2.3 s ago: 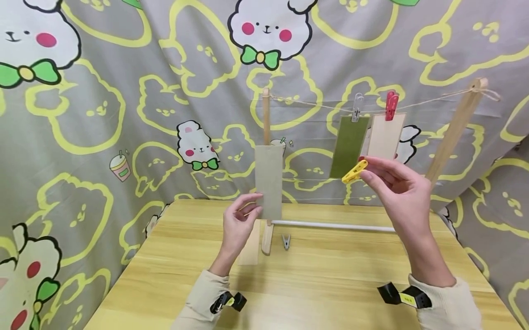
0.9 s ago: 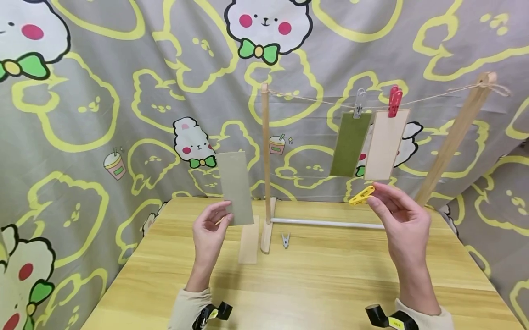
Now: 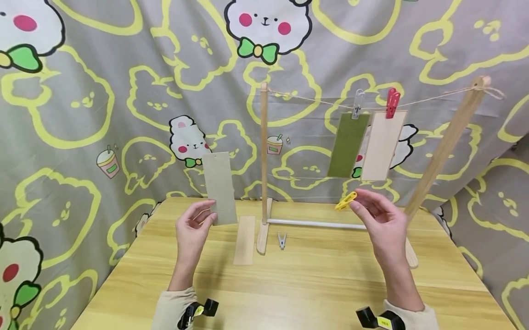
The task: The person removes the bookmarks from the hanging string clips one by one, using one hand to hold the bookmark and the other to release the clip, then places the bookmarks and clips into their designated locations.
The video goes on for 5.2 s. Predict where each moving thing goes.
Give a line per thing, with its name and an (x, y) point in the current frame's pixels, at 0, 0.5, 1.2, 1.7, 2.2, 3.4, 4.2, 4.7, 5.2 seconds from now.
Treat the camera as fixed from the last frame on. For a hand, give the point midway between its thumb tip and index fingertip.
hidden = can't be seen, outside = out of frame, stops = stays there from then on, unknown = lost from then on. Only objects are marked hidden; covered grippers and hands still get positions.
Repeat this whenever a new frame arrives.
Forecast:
pale gray-green bookmark: (220, 188) (215, 190) (213, 195) (212, 199) (214, 207) (216, 219) (217, 224) (219, 228) (221, 232)
yellow clothespin: (346, 201) (340, 203) (335, 206) (328, 211) (322, 218) (313, 225) (303, 238) stops
left hand: (213, 211) (206, 211) (205, 213) (203, 216) (204, 221) (207, 231) (208, 235) (209, 238) (212, 243)
right hand: (357, 201) (349, 202) (343, 206) (334, 209) (327, 215) (317, 221) (307, 228) stops

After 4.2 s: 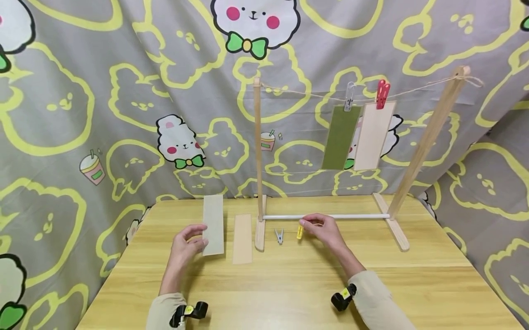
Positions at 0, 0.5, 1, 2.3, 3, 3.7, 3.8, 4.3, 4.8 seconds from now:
pale gray-green bookmark: (213, 225) (215, 228) (218, 232) (221, 239) (220, 238) (224, 242) stops
left hand: (204, 236) (206, 239) (209, 244) (213, 248) (212, 247) (211, 239) (212, 238) (216, 235) (219, 231)
right hand: (303, 222) (303, 224) (300, 225) (293, 228) (292, 230) (298, 225) (299, 225) (305, 222) (309, 218)

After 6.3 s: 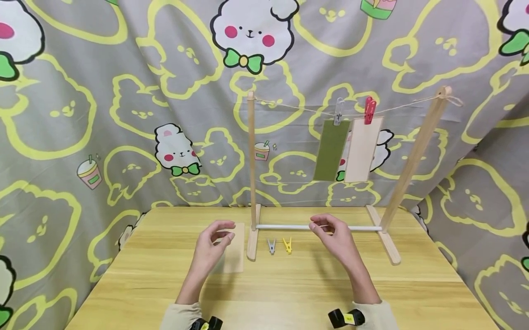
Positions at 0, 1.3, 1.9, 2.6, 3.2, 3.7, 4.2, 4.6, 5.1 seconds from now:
left hand: (233, 231) (272, 222) (289, 208) (300, 195) (310, 185) (311, 180) (319, 176) stops
right hand: (312, 224) (335, 207) (346, 193) (355, 182) (360, 164) (361, 153) (360, 142) (357, 135) (354, 122)

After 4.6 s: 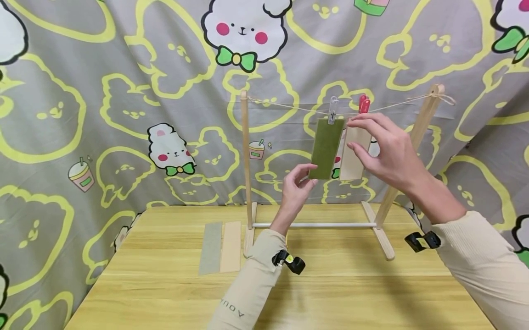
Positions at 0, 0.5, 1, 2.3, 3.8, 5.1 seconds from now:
olive green bookmark: (326, 149) (326, 152) (323, 154) (323, 154) (316, 156) (282, 175)
gray clothespin: (333, 110) (333, 110) (333, 110) (333, 113) (338, 97) (358, 128)
left hand: (318, 174) (318, 176) (311, 176) (310, 178) (303, 179) (274, 200)
right hand: (351, 135) (347, 121) (342, 102) (335, 99) (343, 86) (369, 125)

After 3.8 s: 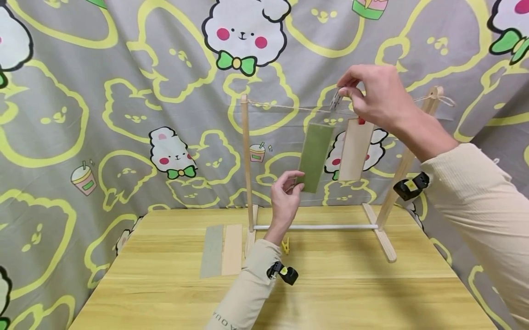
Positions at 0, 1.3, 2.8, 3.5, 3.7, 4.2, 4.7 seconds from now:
olive green bookmark: (316, 158) (281, 176) (233, 193) (210, 192) (206, 192) (196, 191) (187, 194)
gray clothespin: (336, 99) (357, 130) (360, 174) (365, 192) (365, 195) (358, 198) (351, 200)
left hand: (303, 181) (274, 202) (228, 222) (207, 220) (203, 219) (192, 218) (184, 220)
right hand: (342, 89) (368, 126) (376, 173) (381, 191) (380, 193) (373, 197) (365, 198)

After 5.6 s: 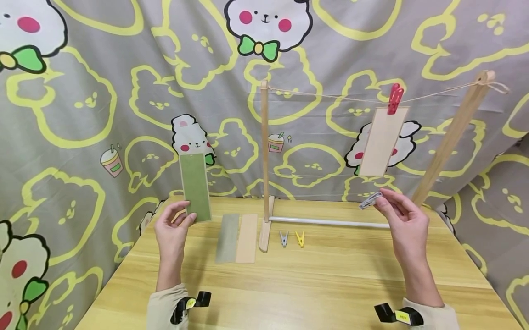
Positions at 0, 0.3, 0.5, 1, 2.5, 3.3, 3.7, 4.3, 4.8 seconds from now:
olive green bookmark: (195, 187) (196, 191) (197, 192) (198, 196) (201, 209) (202, 221) (200, 228) (203, 233) (206, 237)
gray clothespin: (370, 200) (366, 203) (364, 204) (358, 207) (336, 220) (327, 225) (325, 226) (322, 232) (318, 236)
left hand: (191, 211) (191, 212) (192, 213) (192, 216) (193, 226) (192, 239) (190, 243) (193, 246) (196, 251)
right hand: (383, 197) (378, 198) (375, 199) (368, 201) (342, 213) (330, 217) (328, 218) (324, 223) (320, 228)

